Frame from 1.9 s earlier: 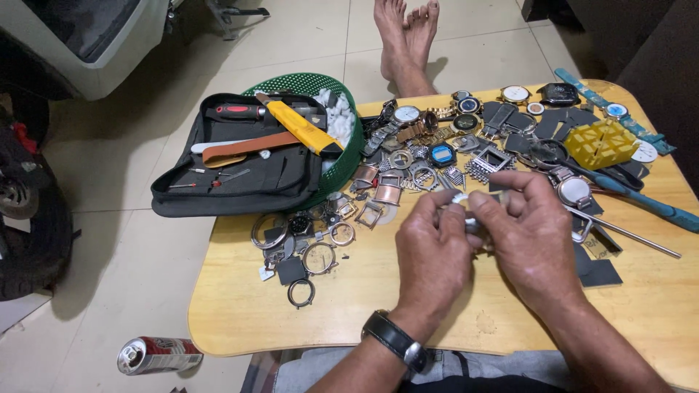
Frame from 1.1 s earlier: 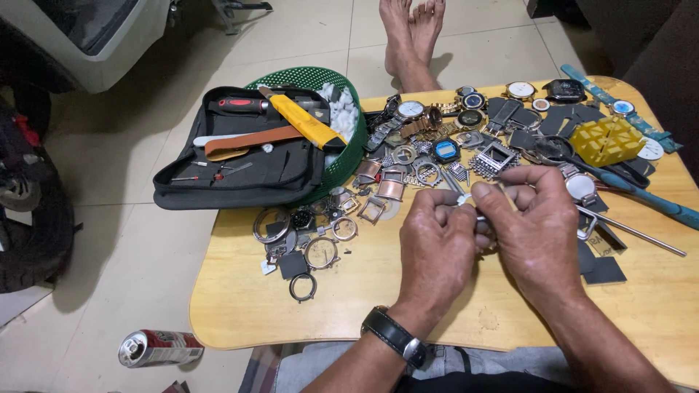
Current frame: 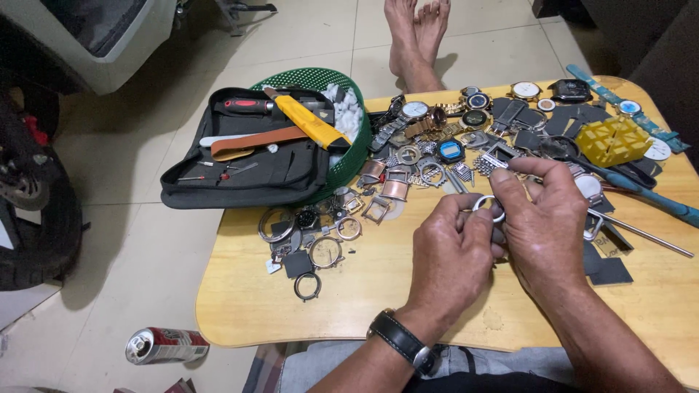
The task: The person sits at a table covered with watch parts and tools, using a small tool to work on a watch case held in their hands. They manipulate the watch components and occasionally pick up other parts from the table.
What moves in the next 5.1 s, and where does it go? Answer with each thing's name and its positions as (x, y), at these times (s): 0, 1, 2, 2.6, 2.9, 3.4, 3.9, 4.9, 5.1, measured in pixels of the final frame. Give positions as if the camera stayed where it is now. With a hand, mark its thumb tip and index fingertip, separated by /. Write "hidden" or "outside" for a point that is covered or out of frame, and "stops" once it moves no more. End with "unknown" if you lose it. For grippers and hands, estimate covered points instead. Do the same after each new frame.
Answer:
silver round watch case: (488, 210) (476, 212) (468, 201) (470, 205) (481, 209) (481, 210) (479, 212) (471, 205) (471, 205)
small dark sandpaper piece: (518, 188) (503, 196) (497, 198) (502, 194) (507, 187) (495, 188) (501, 194) (505, 198) (498, 196)
left hand: (485, 218)/(485, 203) (475, 217)/(476, 202) (462, 206)/(462, 195) (467, 212)/(466, 200) (477, 216)/(480, 201) (469, 205)/(479, 203) (469, 207)/(474, 203) (463, 206)/(461, 189) (464, 206)/(464, 192)
right hand: (499, 177)/(513, 166) (485, 189)/(505, 168) (478, 198)/(488, 181) (479, 192)/(490, 178) (491, 183)/(505, 181) (488, 193)/(493, 178) (482, 196)/(501, 168) (485, 201)/(493, 182) (486, 197)/(497, 185)

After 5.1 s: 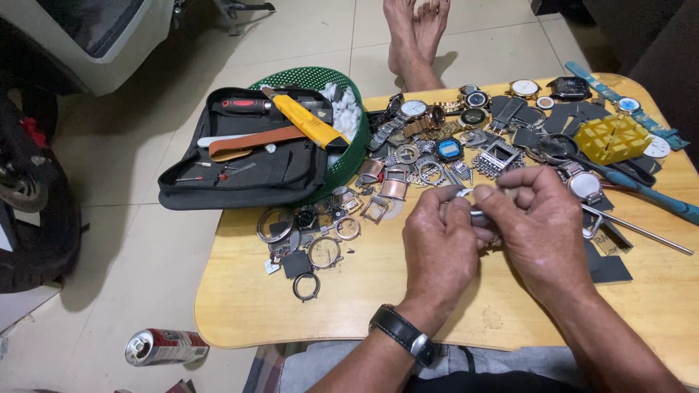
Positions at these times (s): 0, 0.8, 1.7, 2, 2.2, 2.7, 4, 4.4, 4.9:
silver round watch case: (471, 203) (491, 207) (489, 208) (490, 210) (482, 209) (482, 207) (482, 208) (476, 202) (481, 206)
small dark sandpaper piece: (498, 193) (518, 186) (516, 185) (515, 183) (504, 188) (503, 187) (514, 189) (505, 193) (511, 189)
left hand: (464, 204)/(464, 190) (479, 209)/(483, 203) (479, 210)/(481, 198) (479, 211)/(480, 202) (473, 208)/(475, 201) (472, 207)/(472, 198) (475, 212)/(475, 197) (465, 203)/(469, 189) (474, 209)/(477, 192)
right hand: (487, 195)/(497, 182) (500, 182)/(514, 167) (500, 182)/(509, 169) (497, 185)/(507, 170) (492, 195)/(504, 171) (494, 191)/(506, 169) (493, 186)/(509, 169) (486, 192)/(503, 172) (495, 186)/(510, 169)

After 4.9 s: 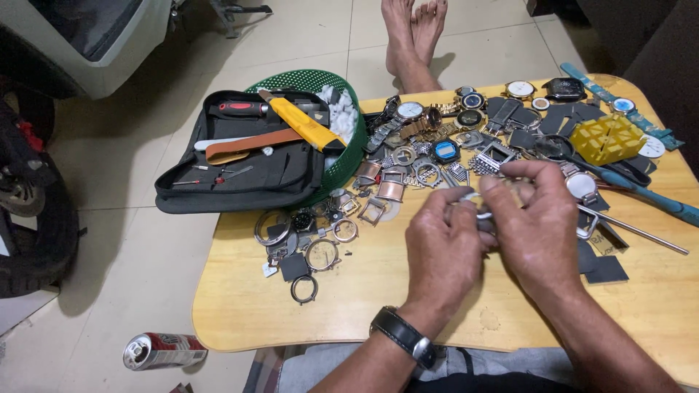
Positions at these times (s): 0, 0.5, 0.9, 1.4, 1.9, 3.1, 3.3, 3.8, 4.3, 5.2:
silver round watch case: (477, 206) (489, 207) (484, 208) (481, 208) (482, 204) (492, 214) (483, 207) (479, 207) (488, 209) (489, 213)
left hand: (471, 209)/(474, 192) (486, 214)/(479, 205) (480, 211)/(480, 200) (478, 210)/(478, 200) (479, 212)/(478, 194) (491, 216)/(491, 203) (474, 207)/(465, 181) (476, 210)/(476, 194) (486, 214)/(480, 197) (487, 214)/(491, 192)

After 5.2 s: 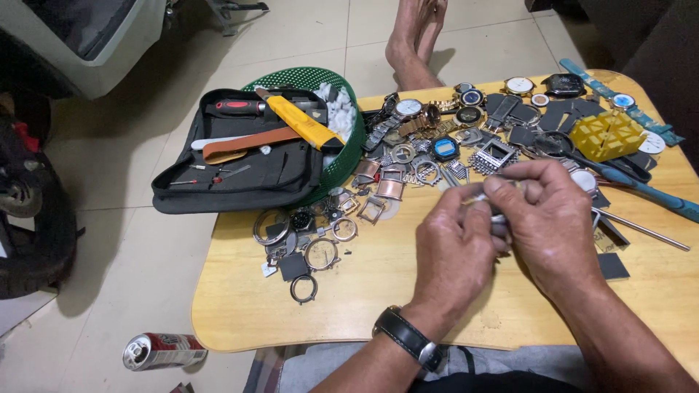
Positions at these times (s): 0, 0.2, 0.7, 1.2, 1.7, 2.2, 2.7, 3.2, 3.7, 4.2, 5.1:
silver round watch case: (489, 209) (486, 210) (493, 213) (485, 207) (493, 210) (501, 208) (482, 205) (505, 213) (495, 210) (474, 203) (471, 198)
small dark sandpaper piece: (506, 183) (504, 191) (502, 180) (505, 188) (508, 185) (519, 179) (503, 189) (520, 182) (515, 184) (502, 190) (498, 191)
left hand: (487, 210)/(491, 188) (474, 206)/(477, 190) (486, 213)/(484, 204) (480, 206)/(476, 197) (486, 209)/(491, 199) (493, 210)/(496, 199) (469, 206)/(476, 197) (496, 213)/(495, 209) (483, 210)/(483, 197) (465, 201)/(465, 189) (463, 199)/(465, 190)
right hand: (495, 188)/(504, 176) (491, 194)/(505, 170) (491, 188)/(491, 176) (494, 192)/(501, 165) (497, 189)/(505, 170) (505, 178)/(512, 162) (494, 192)/(502, 169) (506, 181)/(513, 163) (501, 186)/(509, 166) (487, 195)/(503, 168) (482, 196)/(500, 168)

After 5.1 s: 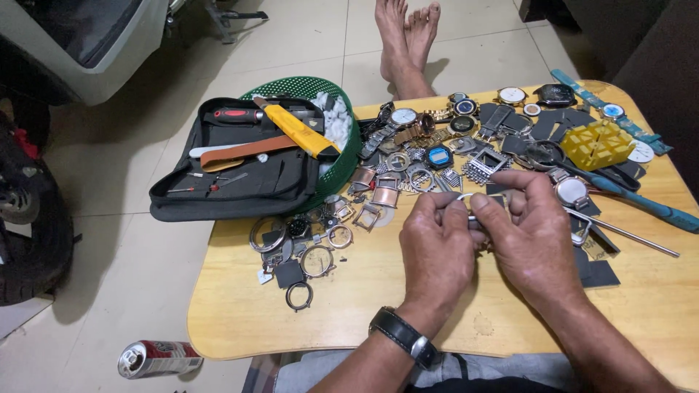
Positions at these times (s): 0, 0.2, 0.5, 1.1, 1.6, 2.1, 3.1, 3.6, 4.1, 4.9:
silver round watch case: (469, 207) (492, 219) (492, 220) (486, 215) (471, 212) (471, 215) (454, 215) (449, 213) (432, 204) (440, 200)
small dark sandpaper piece: (495, 201) (518, 194) (519, 195) (515, 191) (496, 206) (499, 204) (483, 208) (487, 210) (485, 215) (468, 232)
teal toothbrush: (619, 192) (619, 192) (619, 192) (619, 192) (619, 192) (619, 192) (619, 192) (619, 192) (619, 192) (603, 181)
left hand: (461, 209)/(462, 199) (485, 225)/(482, 217) (490, 228)/(486, 205) (481, 222)/(475, 206) (462, 211)/(463, 195) (465, 223)/(459, 206) (449, 217)/(449, 196) (441, 216)/(442, 201) (427, 205)/(422, 185) (441, 211)/(427, 183)
right hand: (479, 205)/(497, 178) (498, 193)/(515, 174) (500, 191)/(515, 176) (500, 191)/(512, 173) (483, 210)/(496, 184) (486, 208)/(501, 182) (467, 212)/(480, 187) (489, 194)/(498, 186) (473, 221)/(476, 199) (609, 185)/(619, 179)

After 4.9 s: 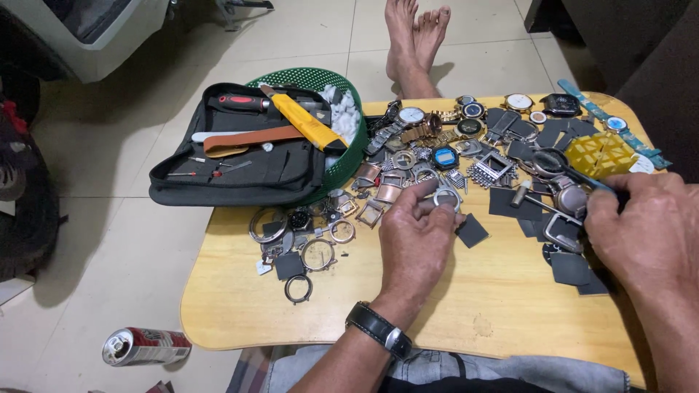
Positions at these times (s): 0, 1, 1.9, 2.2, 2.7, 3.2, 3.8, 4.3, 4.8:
silver round watch case: (444, 200) (441, 195) (438, 195) (431, 196) (432, 198) (448, 210) (457, 220) (449, 228) (445, 222)
small dark sandpaper piece: (471, 231) (471, 231) (471, 231) (471, 231) (467, 228) (464, 210) (470, 209) (460, 213) (465, 209)
teal toothbrush: (604, 189) (499, 222) (569, 204) (580, 191) (596, 195) stops
left hand: (446, 211)/(432, 182) (442, 206)/(434, 184) (443, 205)/(423, 175) (439, 207)/(420, 177) (434, 207)/(421, 180) (444, 216)/(448, 199) (446, 218)/(451, 203) (436, 220)/(438, 218) (434, 216)/(437, 210)
right hand: (610, 193)/(620, 188) (498, 229)/(503, 224) (553, 190)/(561, 190) (565, 187)/(580, 171) (465, 240)/(489, 231) (460, 218)/(466, 194) (468, 214)/(471, 192) (455, 220)/(467, 189) (455, 216)/(466, 190)

